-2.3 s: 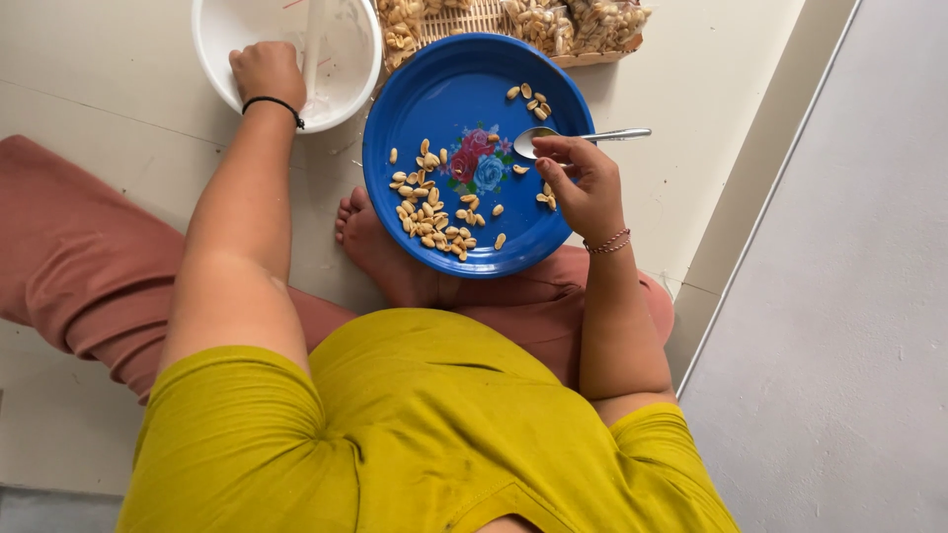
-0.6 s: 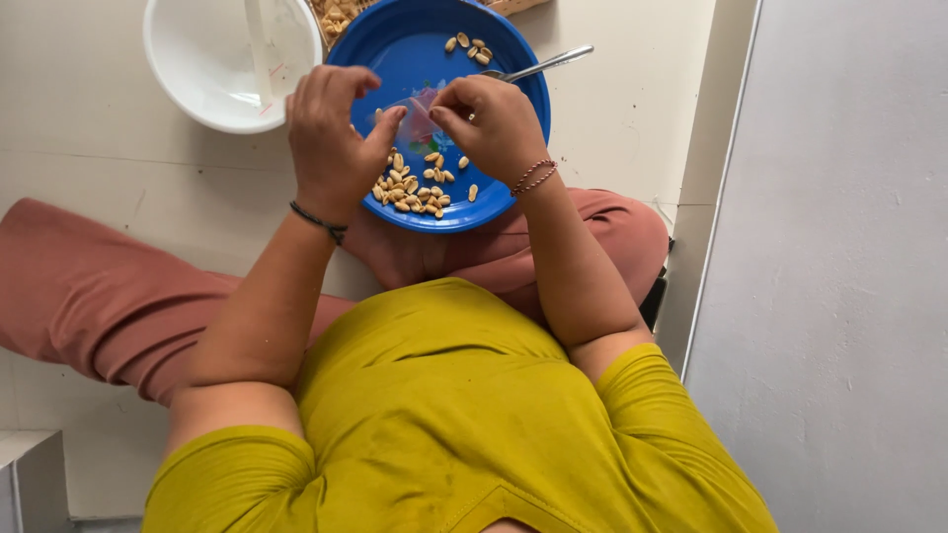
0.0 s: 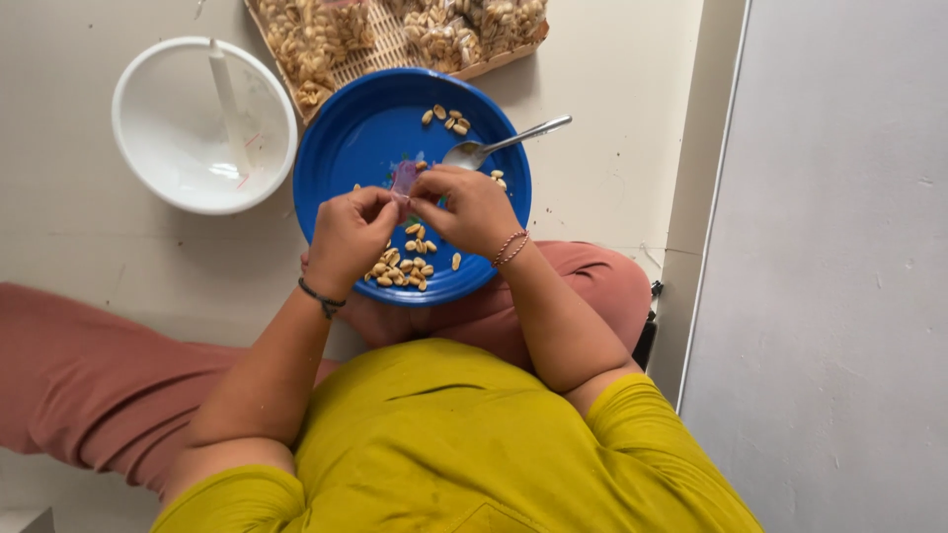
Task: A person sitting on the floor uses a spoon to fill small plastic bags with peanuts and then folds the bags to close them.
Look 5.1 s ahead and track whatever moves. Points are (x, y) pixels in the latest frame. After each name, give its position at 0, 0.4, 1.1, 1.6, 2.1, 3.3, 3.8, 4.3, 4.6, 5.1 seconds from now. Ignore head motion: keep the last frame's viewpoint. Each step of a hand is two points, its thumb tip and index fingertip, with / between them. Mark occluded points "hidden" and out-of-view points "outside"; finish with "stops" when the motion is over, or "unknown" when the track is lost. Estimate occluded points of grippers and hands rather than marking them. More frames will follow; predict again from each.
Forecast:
small clear plastic bag: (404, 182) (406, 186) (405, 190) (413, 193) (411, 195) (375, 198) (328, 199) stops
metal spoon: (507, 142) (507, 142) (507, 142) (507, 142) (507, 142) (507, 142) (500, 139) (429, 145) (404, 199) (437, 235)
left hand: (395, 206)/(401, 208) (390, 205)/(395, 218) (410, 199)/(400, 165) (423, 206)/(413, 179) (425, 205)/(413, 176) (405, 206)/(384, 174) (365, 201)/(333, 172) stops
right hand: (413, 201)/(417, 204) (422, 203)/(415, 205) (413, 204)/(413, 202) (423, 204)/(414, 199) (423, 209)/(415, 209) (530, 108)/(551, 84) (535, 121)/(538, 110) (471, 142)/(464, 135) (447, 177)/(439, 174) (452, 209)/(447, 203)

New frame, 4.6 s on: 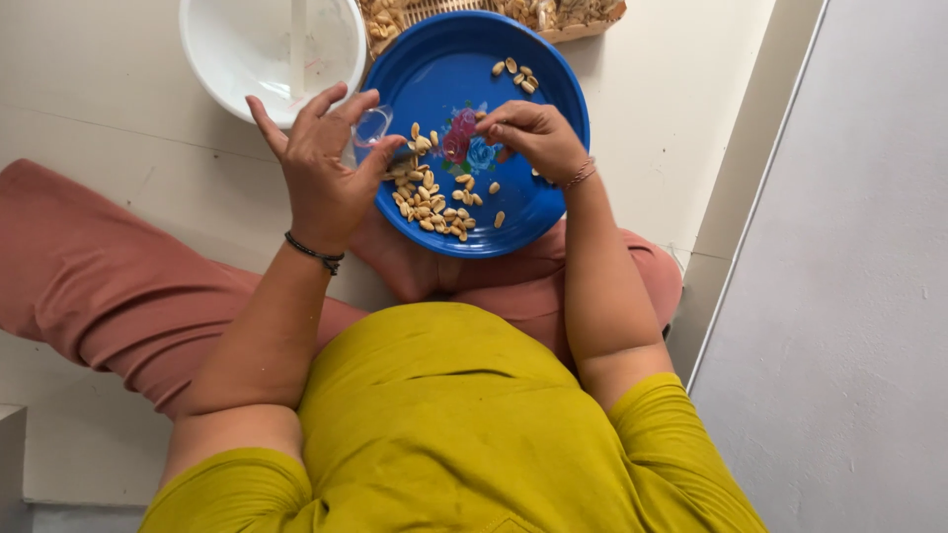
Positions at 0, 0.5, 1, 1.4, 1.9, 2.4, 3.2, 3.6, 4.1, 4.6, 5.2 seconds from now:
small clear plastic bag: (370, 129) (373, 128) (376, 133) (380, 136) (386, 138) (387, 138) (401, 142) (444, 131) (456, 126) stops
metal spoon: (441, 147) (474, 190) (576, 60) (583, 67) (522, 110) (480, 156) (514, 130) (537, 100) (526, 102) (496, 119) (488, 138)
left hand: (407, 139)/(378, 97) (409, 138)/(381, 97) (411, 145)/(386, 104) (412, 147)/(389, 106) (414, 144)/(396, 109) (416, 143)/(397, 107) (425, 150)/(409, 117) (458, 135)/(445, 104) (477, 130)/(460, 96) (467, 111)/(458, 113) (484, 118)/(464, 119)
right hand: (492, 130)/(484, 126) (495, 164)/(491, 158) (630, 69)/(624, 57) (640, 71)/(635, 60) (571, 92)/(565, 83) (511, 120)/(504, 121) (568, 88)/(550, 96) (599, 63)/(579, 67) (572, 78)/(540, 82) (524, 122)/(512, 129) (527, 148)/(508, 139)

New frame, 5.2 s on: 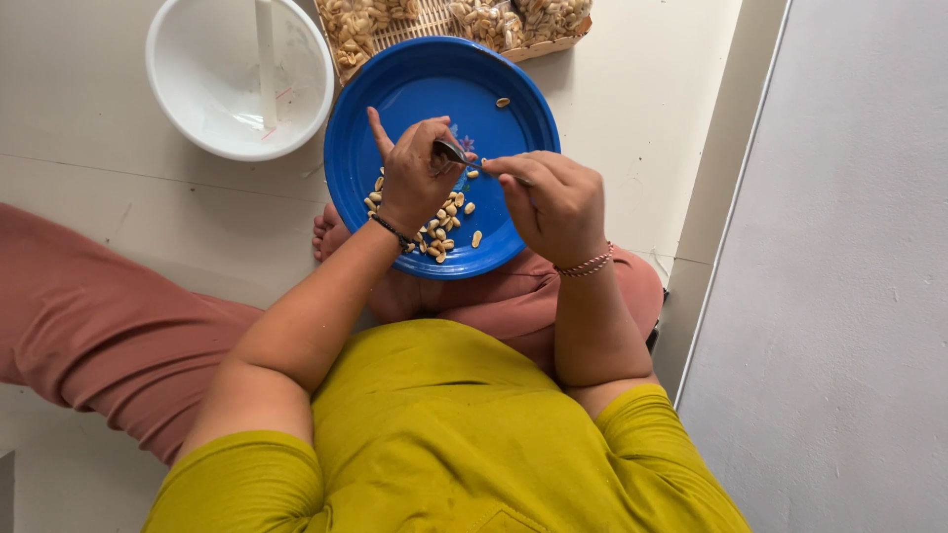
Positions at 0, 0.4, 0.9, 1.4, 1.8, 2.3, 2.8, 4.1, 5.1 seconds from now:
small clear plastic bag: (440, 158) (397, 160) (388, 147) (391, 163) (381, 160) (402, 163) (441, 160) stops
metal spoon: (476, 164) (546, 118) (439, 183) (518, 165) (460, 185) (528, 132) (485, 170) (507, 178) (523, 169)
left hand: (470, 147)/(451, 149) (439, 155)/(416, 138) (417, 139)/(416, 139) (427, 150)/(410, 146) (417, 147)/(398, 138) (429, 150)/(409, 142) (463, 156)/(448, 143) (469, 153)/(457, 142) (470, 157)/(451, 150)
right hand: (511, 173)/(494, 165) (597, 103)/(574, 103) (473, 156)/(465, 158) (541, 122)/(535, 132) (486, 146)/(480, 157) (582, 102)/(561, 107) (507, 179)/(502, 170) (539, 195)/(539, 184) (556, 172)/(552, 170)

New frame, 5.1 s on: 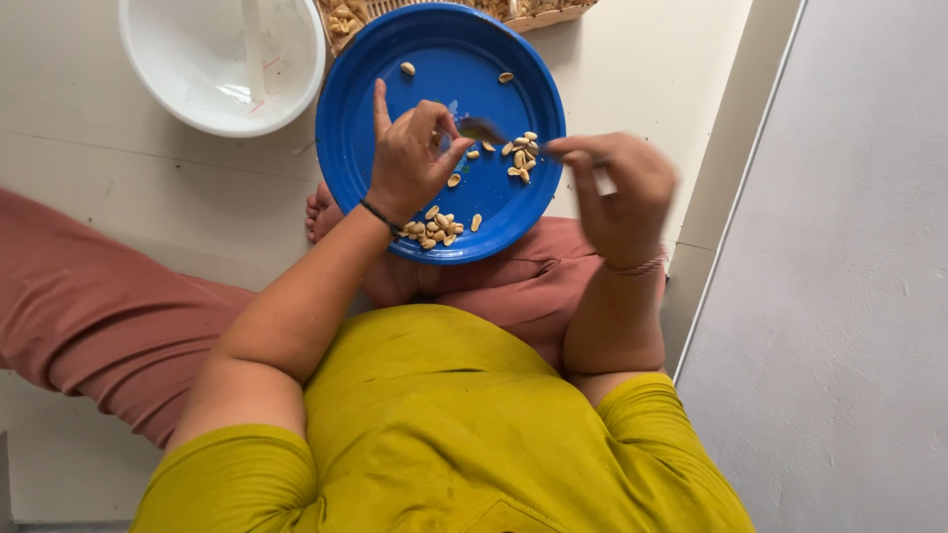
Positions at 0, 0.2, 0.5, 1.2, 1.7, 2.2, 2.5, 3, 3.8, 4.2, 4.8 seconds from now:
small clear plastic bag: (440, 142) (427, 145) (412, 145) (393, 141) (384, 137) (426, 139) (439, 144) (441, 148) (444, 153) (418, 158) (448, 176)
metal spoon: (526, 147) (588, 113) (572, 115) (477, 168) (467, 144) (533, 113) (480, 153) (498, 159) (485, 169) (554, 95) (527, 114)
left hand: (469, 136)/(450, 127) (458, 134)/(438, 126) (447, 134)/(425, 123) (427, 127)/(402, 116) (418, 124)/(394, 112) (447, 135)/(431, 119) (456, 138)/(443, 122) (462, 140)/(451, 125) (466, 144)/(457, 133) (421, 132)/(443, 122) (455, 156)/(491, 114)
right hand: (560, 151)/(556, 148) (609, 105)/(605, 108) (596, 94)/(591, 97) (502, 125)/(494, 136) (506, 112)/(494, 119) (590, 93)/(574, 92) (508, 158)/(504, 149) (525, 168)/(524, 160) (510, 175)/(507, 168) (601, 82)/(599, 78) (468, 176)/(468, 150)

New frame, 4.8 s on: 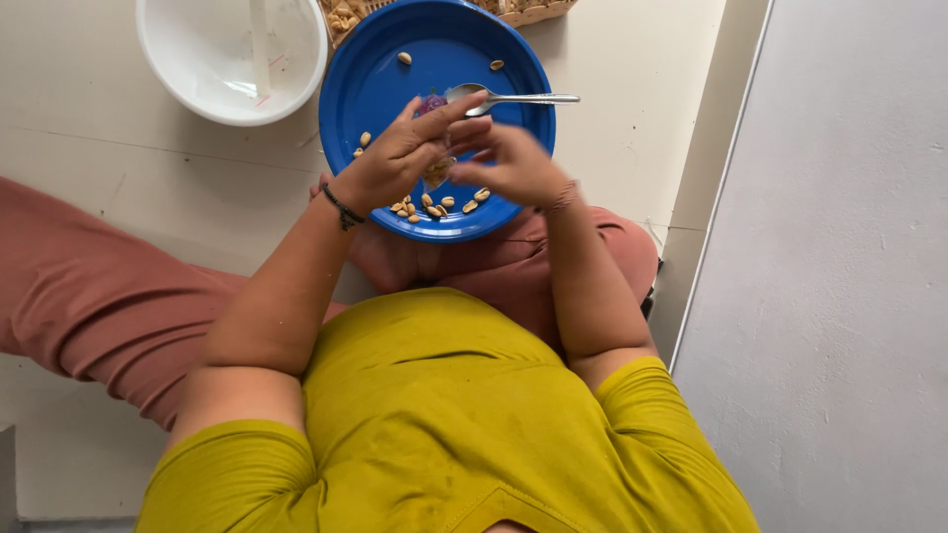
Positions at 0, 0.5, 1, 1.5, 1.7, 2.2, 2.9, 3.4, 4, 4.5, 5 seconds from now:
small clear plastic bag: (437, 166) (459, 145) (450, 155) stops
left hand: (444, 145)/(479, 102) (454, 141)/(454, 124) (451, 138)/(456, 135) (444, 141)/(447, 135) (449, 142)/(450, 135) (455, 148)/(454, 139) (453, 143)/(457, 143) (450, 142)/(450, 136) (450, 143)/(453, 139) (455, 145)/(453, 139) (441, 139)/(446, 135)
right hand: (459, 166)/(458, 140) (441, 167)/(450, 135) (449, 162)/(457, 135) (477, 135)/(475, 135) (471, 140)/(470, 137) (468, 144)/(469, 142) (463, 144)/(463, 146) (477, 133)/(476, 135) (466, 144)/(468, 143) (466, 139)/(465, 140) (472, 137)/(470, 134)

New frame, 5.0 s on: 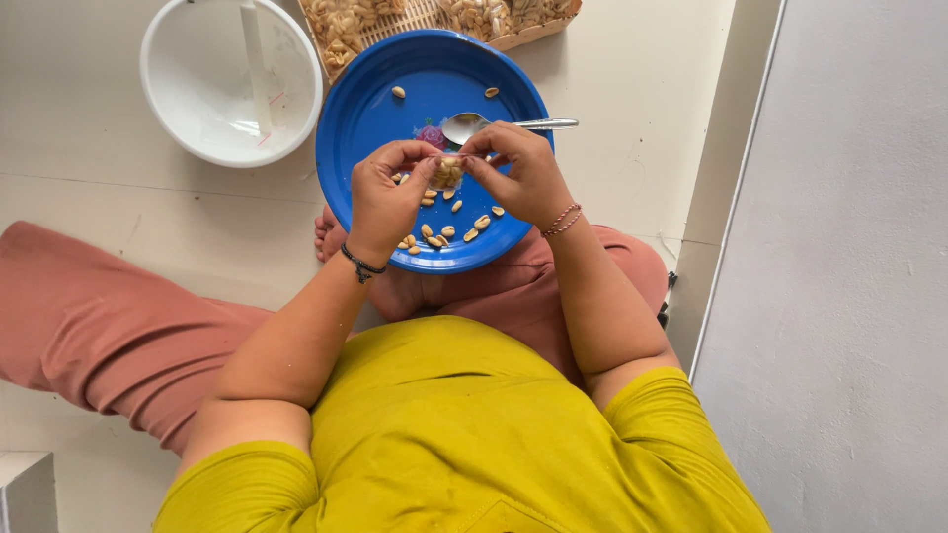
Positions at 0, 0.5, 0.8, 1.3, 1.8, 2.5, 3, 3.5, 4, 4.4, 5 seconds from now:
small clear plastic bag: (447, 172) (445, 169) (449, 172) (446, 170) (444, 166) (444, 149) (444, 147) (444, 155) (451, 157) (461, 147) (463, 170)
left hand: (436, 161)/(440, 156) (436, 161)/(440, 156) (440, 162)/(445, 155) (442, 160)/(448, 153) (436, 153)/(443, 151) (422, 157)/(448, 121) (451, 164)/(446, 141) (453, 166)/(447, 145) (457, 175)/(448, 132) (458, 172)/(453, 148) (457, 165)/(458, 153)
right hand: (465, 157)/(464, 154) (463, 156)/(461, 154) (462, 154)/(461, 157) (459, 155)/(454, 157) (456, 151)/(454, 154) (461, 155)/(464, 131) (446, 178)/(459, 141) (452, 177)/(458, 158) (449, 177)/(457, 156) (465, 165)/(474, 145) (467, 163)/(468, 150)

